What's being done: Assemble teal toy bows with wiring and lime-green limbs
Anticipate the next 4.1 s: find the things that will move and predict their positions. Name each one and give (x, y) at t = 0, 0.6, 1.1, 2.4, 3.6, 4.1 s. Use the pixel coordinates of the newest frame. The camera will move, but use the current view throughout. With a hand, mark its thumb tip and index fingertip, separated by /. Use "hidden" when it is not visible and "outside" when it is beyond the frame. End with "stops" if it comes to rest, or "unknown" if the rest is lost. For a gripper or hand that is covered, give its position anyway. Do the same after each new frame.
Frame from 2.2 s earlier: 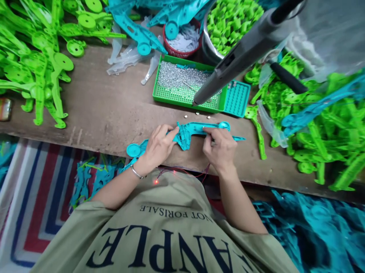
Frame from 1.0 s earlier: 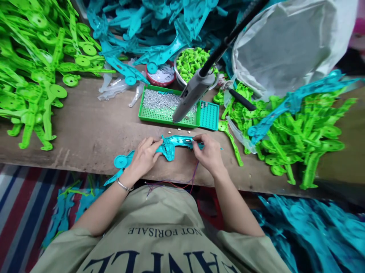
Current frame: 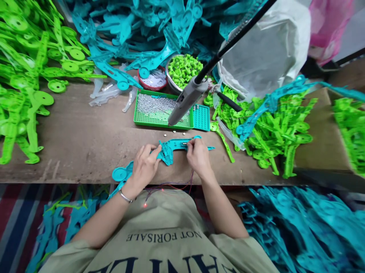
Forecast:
left hand: (157, 157)/(162, 146) (157, 157)/(162, 146) (152, 155)/(162, 145) (145, 152)/(147, 153) (164, 157)/(166, 144) (164, 157)/(166, 145)
right hand: (189, 144)/(186, 145) (189, 145)/(185, 144) (205, 138)/(204, 138) (197, 157)/(197, 158) (183, 151)/(181, 152) (184, 148)/(179, 149)

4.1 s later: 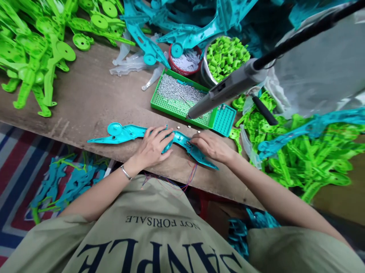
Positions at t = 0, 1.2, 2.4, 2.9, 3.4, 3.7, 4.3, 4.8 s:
teal toy bow shell: (168, 140) (170, 137) (174, 149) (174, 149) (174, 149) (174, 149) (172, 147) (171, 148)
thin red and blue LED wire harness: (192, 175) (192, 175) (203, 175) (194, 191) (193, 178) (184, 171) (188, 148) (190, 155)
left hand: (171, 148)/(176, 136) (172, 147)/(176, 134) (158, 193)/(168, 186) (182, 186)/(183, 190) (170, 192)/(172, 187) (153, 188)/(153, 189) (137, 153)/(145, 143) (155, 154)/(161, 141)
right hand: (195, 145)/(189, 145) (205, 150)/(204, 145) (197, 185)/(187, 176) (203, 182)/(197, 173) (215, 162)/(207, 161) (214, 157)/(209, 153) (210, 151)/(205, 144) (207, 168)/(204, 161)

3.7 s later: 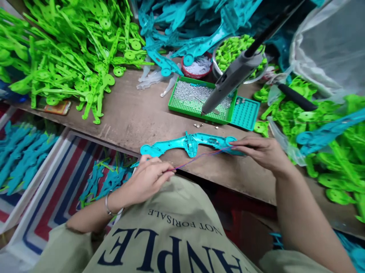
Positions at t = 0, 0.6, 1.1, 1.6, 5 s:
teal toy bow shell: (190, 144) (190, 142) (189, 142) (230, 147) hidden
thin red and blue LED wire harness: (200, 156) (205, 140) (207, 144) hidden hidden
left hand: (173, 172)/(173, 175) (159, 146)/(166, 138) (174, 149)/(179, 137) (220, 164)/(211, 157) (249, 199)/(258, 203)
right hand: (234, 148)/(229, 146) (231, 144)/(226, 138) (227, 160)/(223, 150) (232, 174)/(227, 173) outside

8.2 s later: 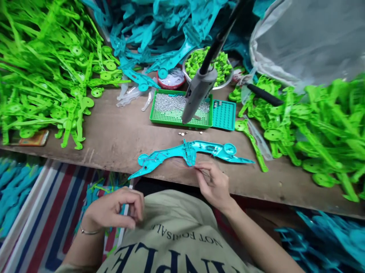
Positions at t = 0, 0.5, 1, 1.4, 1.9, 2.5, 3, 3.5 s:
teal toy bow shell: (189, 152) (188, 151) (185, 153) (182, 154) (172, 158) stops
thin red and blue LED wire harness: (191, 168) (201, 183) stops
small silver button battery: (201, 133) (201, 133) (207, 132) (206, 147) hidden hidden hidden hidden
small silver button battery: hidden hidden hidden (186, 132) (184, 133) (194, 149) (190, 150) hidden
left hand: (132, 227)/(135, 223) (165, 162)/(166, 148) (159, 160)/(165, 150) (154, 162)/(161, 152) (144, 167)/(150, 157) stops
right hand: (200, 172)/(194, 172) (211, 141)/(203, 141) (209, 136)/(205, 134) (205, 147)/(206, 147) (192, 136)/(184, 137) (198, 151)/(191, 150) (192, 147)/(186, 147) (191, 137)/(184, 136)

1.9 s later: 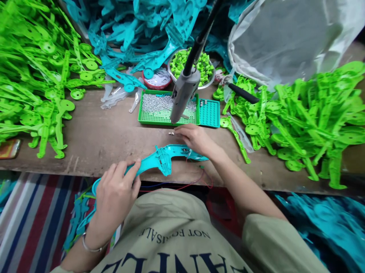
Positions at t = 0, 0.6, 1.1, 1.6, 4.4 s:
teal toy bow shell: (164, 159) (164, 161) (164, 160) (163, 161) (161, 148)
thin red and blue LED wire harness: (188, 184) (188, 184) (188, 184) (188, 184) (172, 168)
small silver button battery: (174, 133) (184, 149) (181, 150) hidden hidden
right hand: (182, 136)/(174, 138) (188, 150)/(182, 150) (183, 147)/(176, 147) (181, 137)/(174, 137) (195, 172)/(201, 161)

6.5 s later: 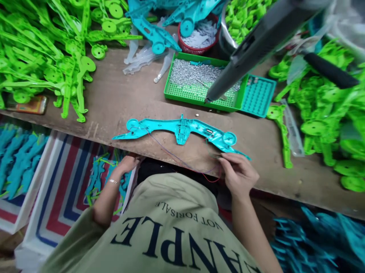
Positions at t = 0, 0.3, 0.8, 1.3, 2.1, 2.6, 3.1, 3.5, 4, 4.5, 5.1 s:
teal toy bow shell: (182, 130) (182, 130) (182, 130) (182, 130) (182, 130) (182, 130) (182, 130) (182, 130) (182, 130) (184, 126) (189, 136)
thin red and blue LED wire harness: (191, 168) (194, 167) (197, 167) (180, 162) (196, 156) (211, 148) (179, 146) (185, 151) (181, 145) (201, 125) (203, 138)
left hand: (144, 165)/(142, 164) (162, 172)/(167, 167) (167, 168)/(168, 168) (160, 160)/(167, 162) (148, 141)/(150, 138) (148, 155)/(152, 151) (167, 148)/(169, 134) (175, 150)/(176, 141) (173, 140)/(177, 132) (181, 140)/(184, 114) (185, 149)/(191, 125)
right hand: (219, 158)/(221, 158) (225, 157)/(222, 156) (227, 149)/(228, 148) (216, 168)/(210, 159) (245, 157)/(239, 156) (267, 147)/(269, 147) (188, 149)/(178, 143) (195, 146)/(188, 135) (188, 145)/(179, 144) (205, 123)/(203, 129) (207, 134)/(206, 137)

